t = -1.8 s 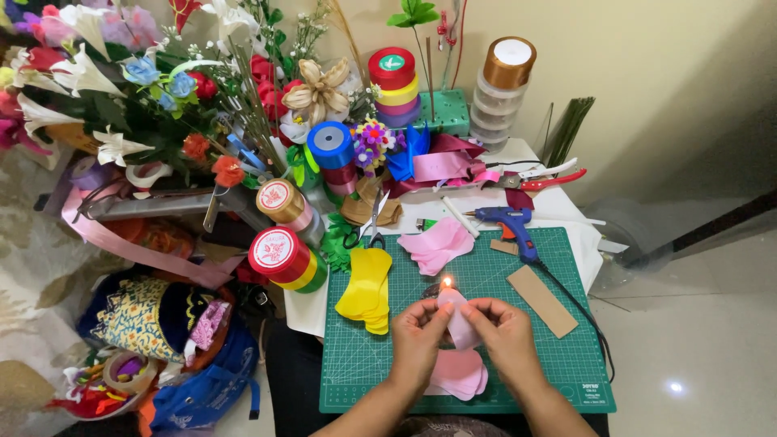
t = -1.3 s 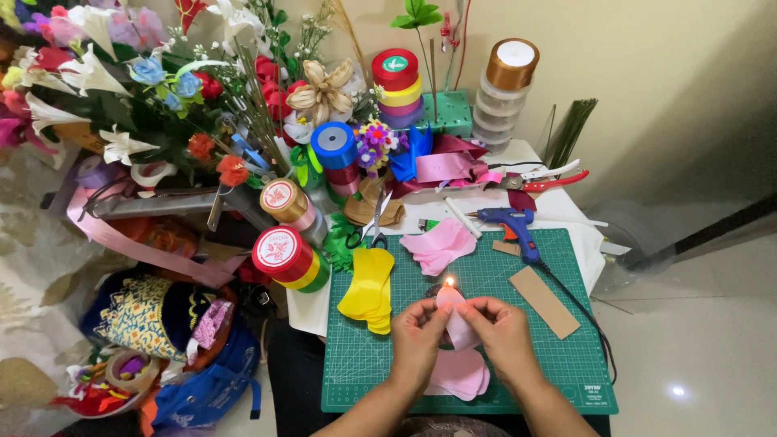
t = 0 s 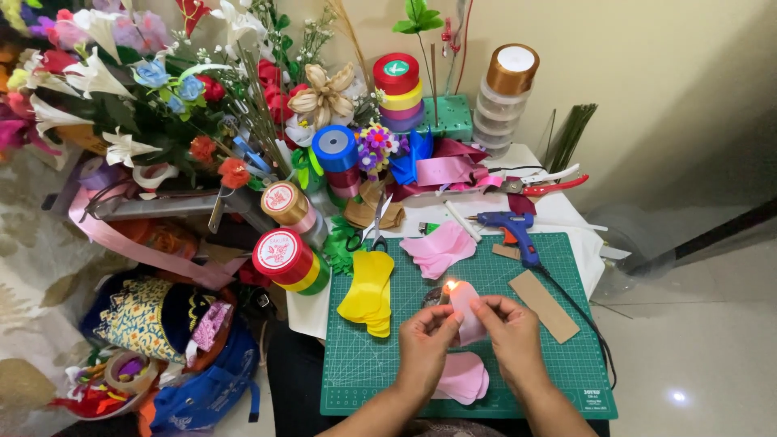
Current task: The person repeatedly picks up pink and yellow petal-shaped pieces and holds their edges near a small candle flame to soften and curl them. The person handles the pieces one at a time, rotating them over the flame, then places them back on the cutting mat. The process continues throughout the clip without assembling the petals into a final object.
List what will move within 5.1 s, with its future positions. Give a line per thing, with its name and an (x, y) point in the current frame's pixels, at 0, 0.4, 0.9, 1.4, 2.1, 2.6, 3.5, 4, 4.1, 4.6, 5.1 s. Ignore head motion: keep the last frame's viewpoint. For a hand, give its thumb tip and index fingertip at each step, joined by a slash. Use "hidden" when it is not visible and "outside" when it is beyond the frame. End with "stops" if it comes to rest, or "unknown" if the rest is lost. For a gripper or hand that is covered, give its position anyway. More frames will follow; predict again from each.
pink ribbon petal: (467, 312) (469, 310) (461, 319) (451, 338) (446, 371) (445, 348) (449, 347) (448, 355) (445, 341) (450, 331) (451, 326)
left hand: (460, 316)/(459, 311) (460, 315)/(461, 309) (444, 318)/(451, 318) (447, 330)/(445, 334) (449, 335)/(450, 342) (452, 356)/(452, 334) (453, 328)/(452, 334) (449, 323)/(452, 326) (443, 315)/(447, 319) stops
right hand: (473, 303)/(472, 304) (476, 299)/(476, 299) (467, 311)/(467, 313) (456, 322)/(452, 315) (453, 342)/(452, 347) (460, 336)/(462, 320) (456, 335)/(455, 335) (453, 331)/(453, 333) (453, 329)/(453, 328) (456, 309)/(452, 317) (456, 304)/(454, 311)

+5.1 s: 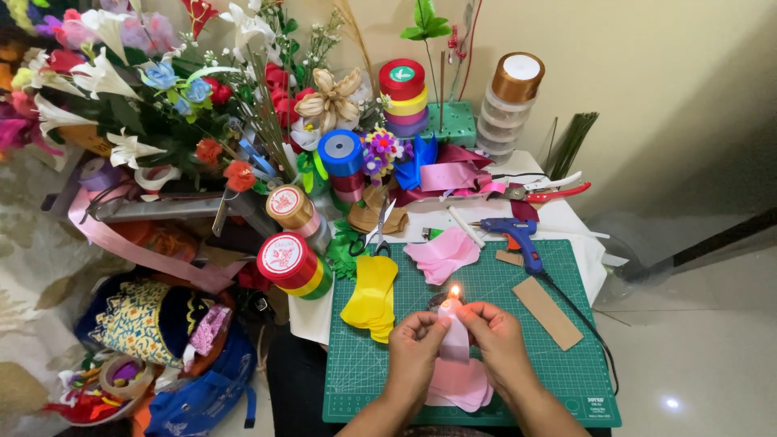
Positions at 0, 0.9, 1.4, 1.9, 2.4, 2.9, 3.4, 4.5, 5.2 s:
pink ribbon petal: (454, 333) (451, 330) (456, 341) (453, 352) (459, 353) (441, 346) (448, 343) (453, 323) (460, 324)
left hand: (447, 320)/(444, 325) (445, 320)/(442, 322) (450, 320)/(452, 319) (450, 324)/(452, 327) (459, 330)/(457, 327) (439, 336)/(424, 313) (469, 347)/(450, 300) (445, 317)/(444, 319) (454, 319)/(451, 324)
right hand: (459, 310)/(457, 317) (456, 308)/(453, 314) (460, 322)/(458, 319) (457, 327)/(453, 329) (465, 328)/(465, 323) (474, 375)/(466, 347) (460, 344)/(460, 348) (459, 309)/(457, 313) (468, 313)/(466, 315)

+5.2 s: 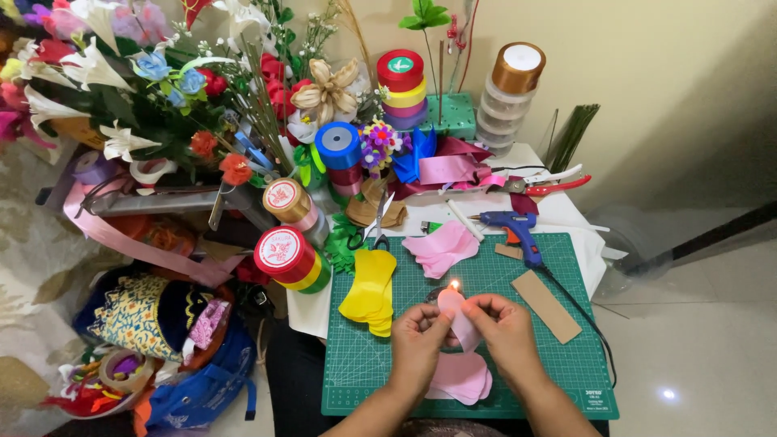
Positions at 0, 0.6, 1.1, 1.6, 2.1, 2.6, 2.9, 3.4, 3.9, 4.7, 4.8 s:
pink ribbon petal: (458, 318) (468, 318) (471, 314) (472, 311) (462, 320) (451, 331) (449, 342) (449, 360) (444, 350) (432, 237) (451, 241)
left hand: (451, 313)/(448, 318) (460, 312)/(458, 315) (463, 312)/(462, 311) (463, 314)/(463, 314) (456, 321)/(453, 319) (445, 319)/(444, 323) (447, 323)/(448, 326) (450, 330)/(450, 337) (449, 354)/(446, 330) (415, 238)/(420, 231) (425, 235)/(431, 234)
right hand: (466, 307)/(464, 309) (475, 306)/(473, 308) (479, 301)/(477, 301) (479, 296)/(479, 297) (468, 309)/(467, 310) (455, 319)/(451, 308) (454, 323)/(450, 321) (453, 343)/(450, 337) (455, 339)/(458, 319) (489, 360)/(488, 348) (495, 359)/(493, 345)

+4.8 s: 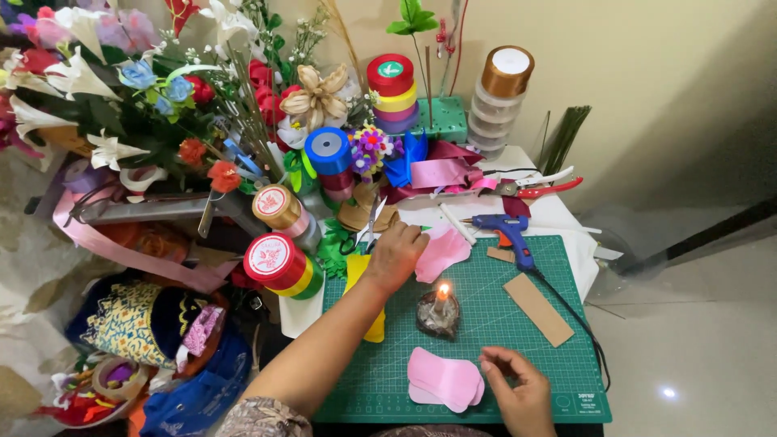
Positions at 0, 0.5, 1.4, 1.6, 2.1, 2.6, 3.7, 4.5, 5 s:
pink ribbon petal: (443, 375) (445, 376) (431, 376) (430, 370) (434, 352) (431, 338) (442, 337) (451, 335) (454, 333)
left hand: (416, 241)/(422, 240) (399, 257)/(400, 241) (435, 372)/(434, 363) (434, 352)/(430, 347) (434, 338)/(433, 333) (432, 325)/(427, 334) (443, 323)/(439, 330) (450, 318)/(448, 324) (452, 310)/(452, 315)
right hand: (486, 365)/(484, 350) (459, 369)/(461, 367) (451, 380)/(457, 387) (460, 358)/(447, 349) (446, 332)/(442, 331) (444, 315)/(442, 318) (456, 316)/(454, 318) (467, 314)/(466, 314) (470, 310)/(467, 313)

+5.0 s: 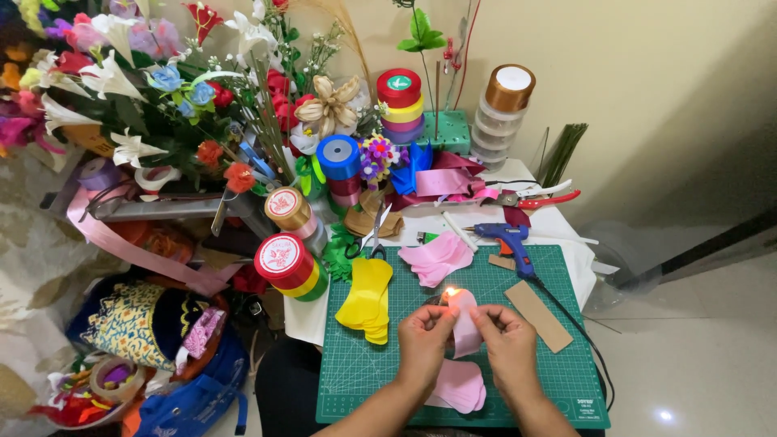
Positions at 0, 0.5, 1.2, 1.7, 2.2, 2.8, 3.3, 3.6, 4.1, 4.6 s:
pink ribbon petal: (465, 322) (455, 327) (446, 331) (443, 339) (450, 361) (449, 360) (448, 365) (447, 367) (443, 379) (444, 362)
left hand: (457, 310)/(456, 315) (447, 317)/(445, 325) (436, 325)/(435, 330) (435, 333)/(433, 333) (448, 343)/(449, 345) (442, 342)/(428, 315) (448, 348)/(447, 354) (445, 346)/(447, 354) (445, 350)/(443, 362) (451, 378)/(445, 353)
right hand: (474, 311)/(471, 314) (463, 317)/(462, 318) (452, 320)/(451, 322) (450, 336)/(452, 332) (455, 349)/(456, 339) (457, 347)/(458, 332) (454, 349)/(452, 347) (447, 352)/(448, 349) (451, 364)/(448, 360) (455, 353)/(460, 330)

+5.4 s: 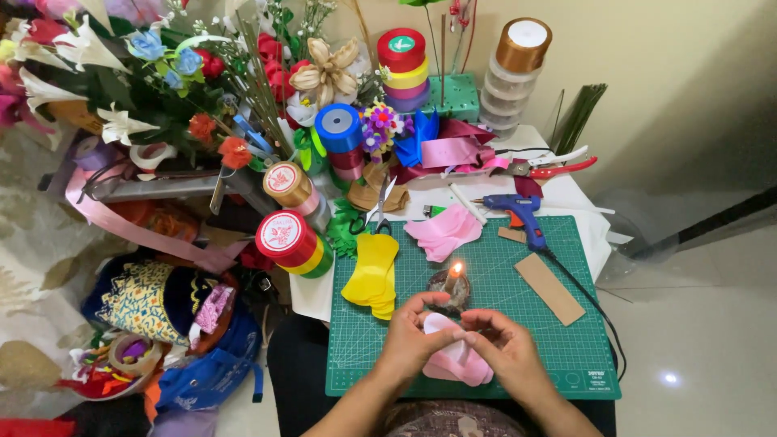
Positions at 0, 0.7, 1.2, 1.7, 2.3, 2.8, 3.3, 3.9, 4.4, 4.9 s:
pink ribbon petal: (446, 336) (451, 310) (456, 301) (459, 301) (467, 302) (474, 300) (479, 295) (478, 290) (472, 300) (451, 308)
left hand: (464, 333)/(449, 300) (448, 307)/(441, 294) (447, 297)/(445, 294) (451, 297)/(446, 298) (460, 297)/(455, 297) (465, 298)/(459, 295) (474, 305)/(469, 289) (476, 310)/(468, 287) (470, 314)/(466, 295) (442, 303)/(443, 305)
right hand: (466, 336)/(461, 318) (458, 303)/(454, 303) (461, 293)/(458, 292) (466, 291)/(464, 292) (475, 292)/(472, 293) (481, 289)/(478, 289) (486, 285)/(483, 286) (486, 279)/(484, 278) (480, 289)/(479, 289) (460, 304)/(457, 297)

